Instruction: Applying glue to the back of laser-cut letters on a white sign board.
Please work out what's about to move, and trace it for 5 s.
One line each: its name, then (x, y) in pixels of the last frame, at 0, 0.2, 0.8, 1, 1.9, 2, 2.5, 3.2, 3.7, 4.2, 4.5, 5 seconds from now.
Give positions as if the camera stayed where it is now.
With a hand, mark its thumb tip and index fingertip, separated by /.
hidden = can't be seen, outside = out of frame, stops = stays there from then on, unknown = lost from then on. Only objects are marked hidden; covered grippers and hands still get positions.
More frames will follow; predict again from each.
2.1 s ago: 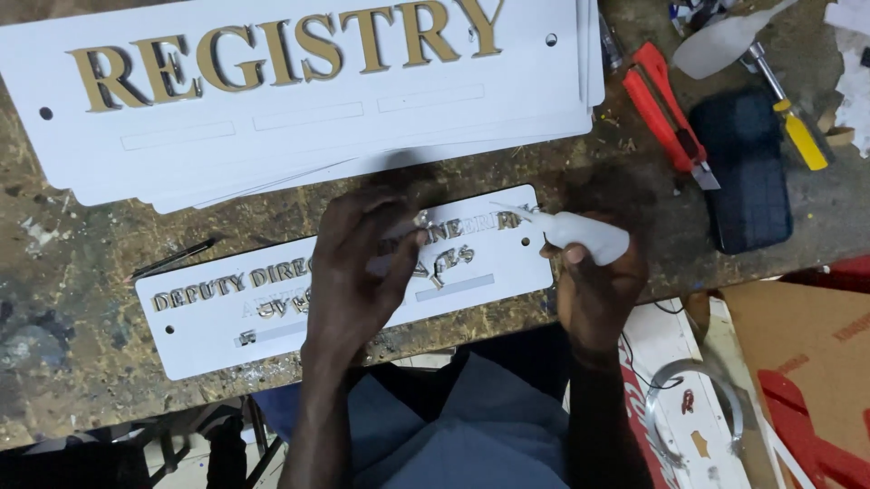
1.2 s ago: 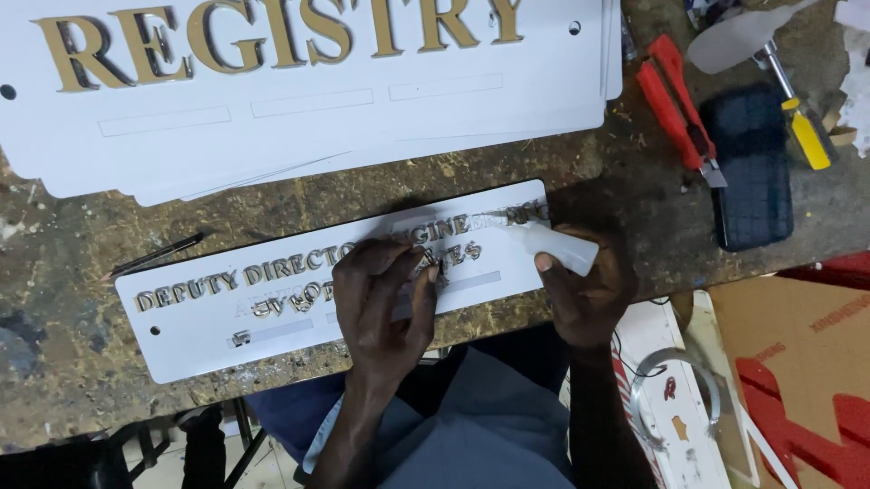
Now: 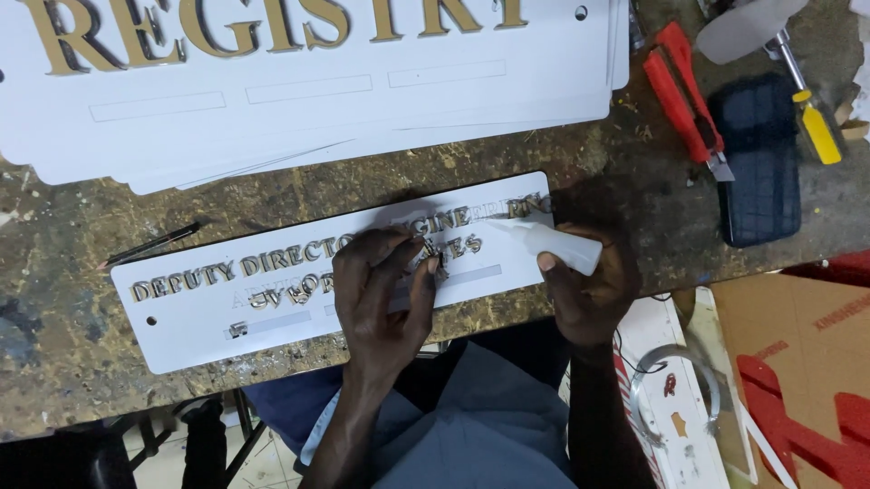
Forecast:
white glue bottle with nozzle: (560, 247) (561, 248) (569, 248) (568, 248) (566, 244) (566, 243) (590, 240) (616, 234) stops
small gold letter E: (431, 249) (432, 249) (433, 248) (431, 248) (432, 248) (432, 248) (463, 226) (478, 207) stops
left hand: (429, 259)/(423, 242) (430, 261)/(424, 242) (430, 261)/(424, 242) (430, 261)/(424, 242) (432, 259)/(427, 241) (432, 261)/(427, 242) (465, 241)/(461, 226) (484, 224)/(478, 199) (483, 229)/(478, 205) stops
right hand: (550, 257)/(568, 237) (547, 257)/(564, 241) (556, 256)/(576, 240) (557, 256)/(579, 237) (555, 254)/(575, 236) (556, 253)/(573, 235) (574, 253)/(593, 231) (610, 245)/(626, 226) (610, 248)/(627, 228) stops

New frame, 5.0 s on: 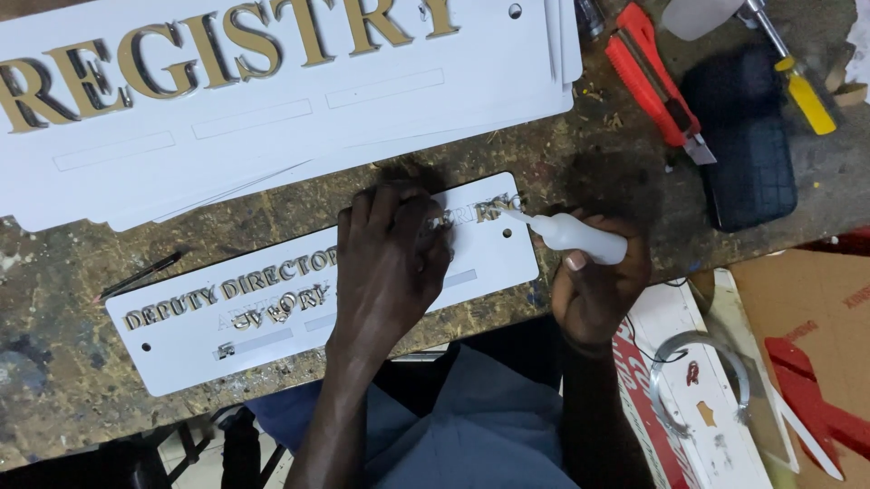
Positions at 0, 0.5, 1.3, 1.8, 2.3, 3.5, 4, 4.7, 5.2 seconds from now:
white glue bottle with nozzle: (580, 238) (581, 238) (581, 237) (578, 237) (583, 237) (534, 254) (533, 253) (538, 256) (541, 254)
small gold letter R: (485, 212) (485, 212) (485, 212) (485, 212) (482, 212) (391, 253) stops
left hand: (444, 241)/(438, 217) (440, 243)/(436, 220) (424, 238)/(430, 211) (385, 232)/(394, 216) (473, 230)/(471, 208) (384, 269)/(373, 256) stops
right hand: (576, 255)/(600, 228) (579, 255)/(597, 229) (576, 254)/(599, 229) (571, 250)/(594, 229) (578, 250)/(599, 227) (515, 270)/(538, 250) (517, 267)/(538, 246) (520, 270)/(543, 252) (523, 265)/(546, 247)

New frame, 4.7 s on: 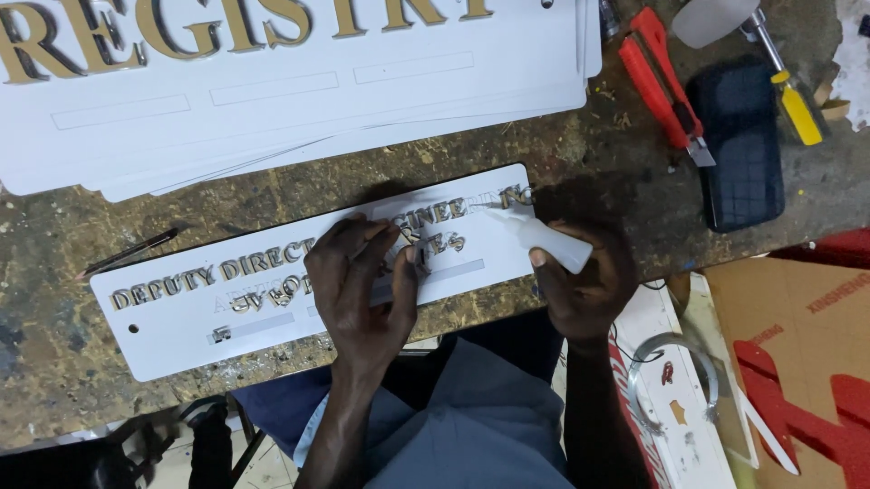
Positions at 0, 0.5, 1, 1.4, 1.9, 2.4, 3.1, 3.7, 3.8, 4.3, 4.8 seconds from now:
white glue bottle with nozzle: (553, 242) (556, 239) (560, 245) (586, 244) (601, 243) (595, 243) (601, 243) stops
small gold letter R: (408, 235) (407, 234) (409, 234) (448, 227) (481, 199) stops
left hand: (405, 250)/(398, 233) (407, 248)/(398, 232) (407, 248)/(400, 231) (444, 239)/(440, 220) (478, 216)/(466, 197) (480, 218)/(472, 192) (480, 216)/(472, 194) (476, 223)/(470, 190) (468, 224)/(465, 188) (470, 221)/(464, 194) (476, 222)/(471, 193)
right hand: (535, 254)/(557, 237) (538, 250)/(560, 233) (541, 258)/(564, 240) (570, 256)/(593, 237) (585, 251)/(607, 236) (583, 253)/(601, 236) (583, 251)/(604, 235) stops

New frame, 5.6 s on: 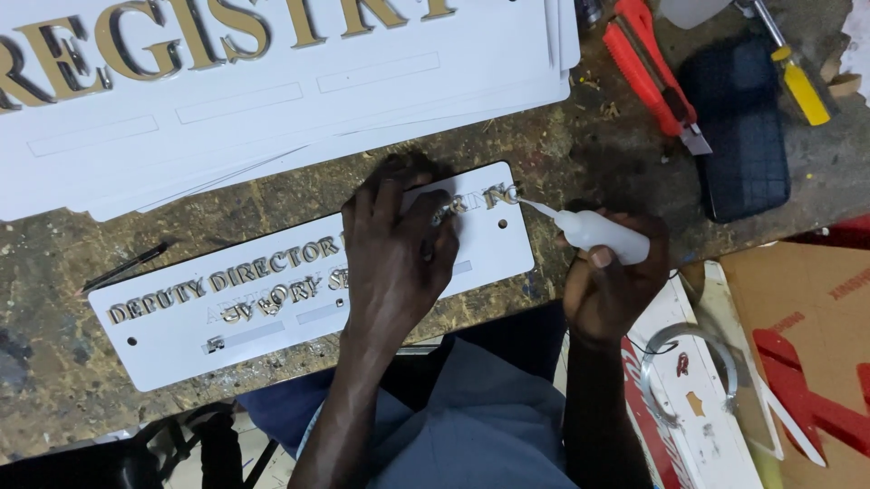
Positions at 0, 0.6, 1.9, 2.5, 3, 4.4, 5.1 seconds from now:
white glue bottle with nozzle: (601, 235) (601, 236) (600, 235) (600, 236) (588, 227) (575, 222) (576, 222)
left hand: (454, 224)/(450, 203) (452, 225)/(448, 201) (455, 225)/(451, 203) (453, 227)/(448, 198) (306, 246)/(306, 236) (434, 223)/(428, 203) (435, 222)/(428, 205)
right hand: (601, 246)/(622, 225) (597, 249)/(619, 227) (597, 249)/(619, 227) (591, 250)/(618, 228) (578, 247)/(607, 226) (571, 236)/(598, 215) (565, 236)/(591, 216)

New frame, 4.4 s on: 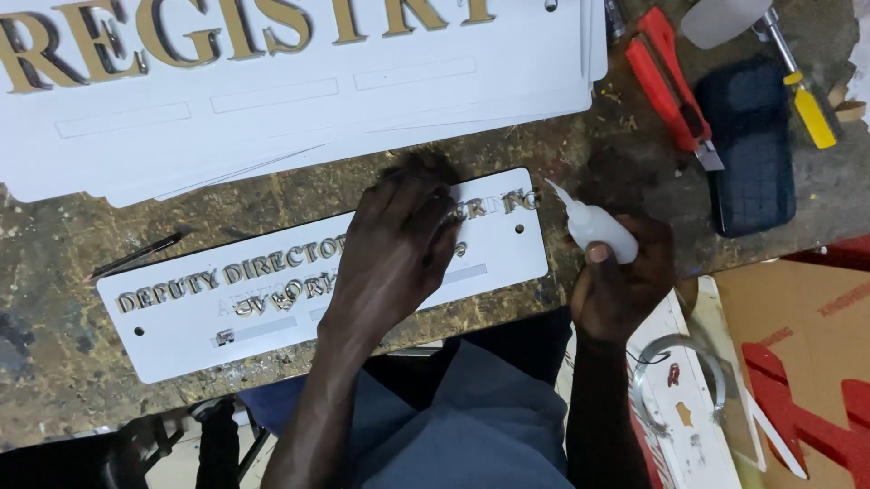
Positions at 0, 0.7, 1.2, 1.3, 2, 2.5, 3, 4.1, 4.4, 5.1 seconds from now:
white glue bottle with nozzle: (598, 230) (601, 229) (601, 230) (602, 230) (601, 230) (604, 230) (602, 230) (595, 231) (593, 233) (577, 259)
left hand: (459, 224)/(454, 204) (460, 224)/(453, 207) (455, 226)/(453, 207) (456, 226)/(453, 207) (458, 222)/(455, 203) (457, 225)/(454, 201) (461, 228)/(454, 196) (249, 296)/(256, 286) (255, 319)/(249, 304) (256, 327)/(243, 312)
right hand: (595, 244)/(619, 224) (592, 243)/(615, 225) (600, 244)/(622, 227) (590, 246)/(616, 225) (592, 246)/(620, 225) (592, 245)/(618, 226) (593, 246)/(617, 229) (594, 242)/(624, 225) (600, 253)/(638, 213) (584, 269)/(604, 246)

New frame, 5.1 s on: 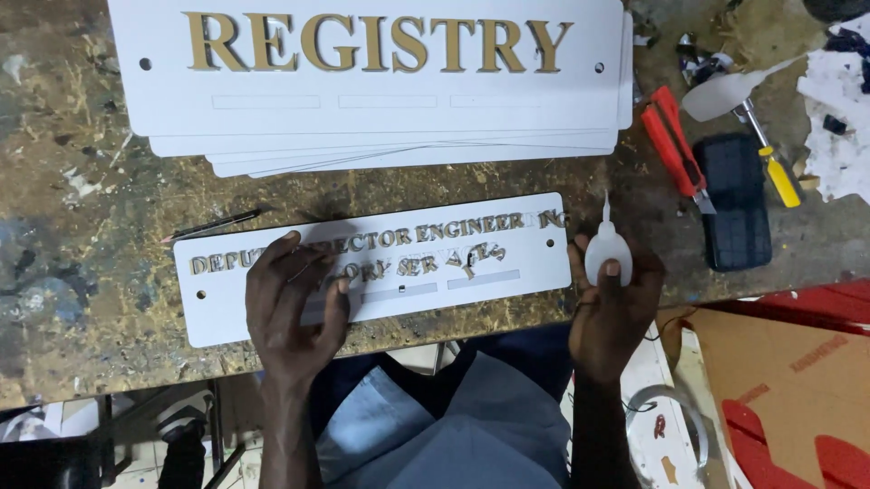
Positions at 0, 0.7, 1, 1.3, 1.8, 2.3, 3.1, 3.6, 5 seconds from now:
white glue bottle with nozzle: (608, 253) (586, 251) (613, 240) (613, 241) (613, 243) (610, 249) (583, 235) (574, 233) (574, 235)
small gold letter I: (541, 219) (541, 219) hidden hidden hidden (345, 240) (402, 252) (418, 252) (425, 253)
left hand: (341, 276)/(332, 261) (510, 238)/(506, 217) (526, 231)/(517, 212) (519, 233)/(513, 215) (504, 252)/(502, 231) (343, 247)/(337, 227) (412, 251)/(406, 241) (427, 252)/(420, 240) (433, 255)/(428, 239)
right hand: (617, 257)/(629, 245) (587, 261)/(606, 244) (612, 250)/(633, 239) (609, 250)/(631, 240) (610, 254)/(632, 241) (602, 252)/(622, 239) (575, 244)/(596, 226) (566, 244)/(587, 225) (566, 241)/(582, 228)

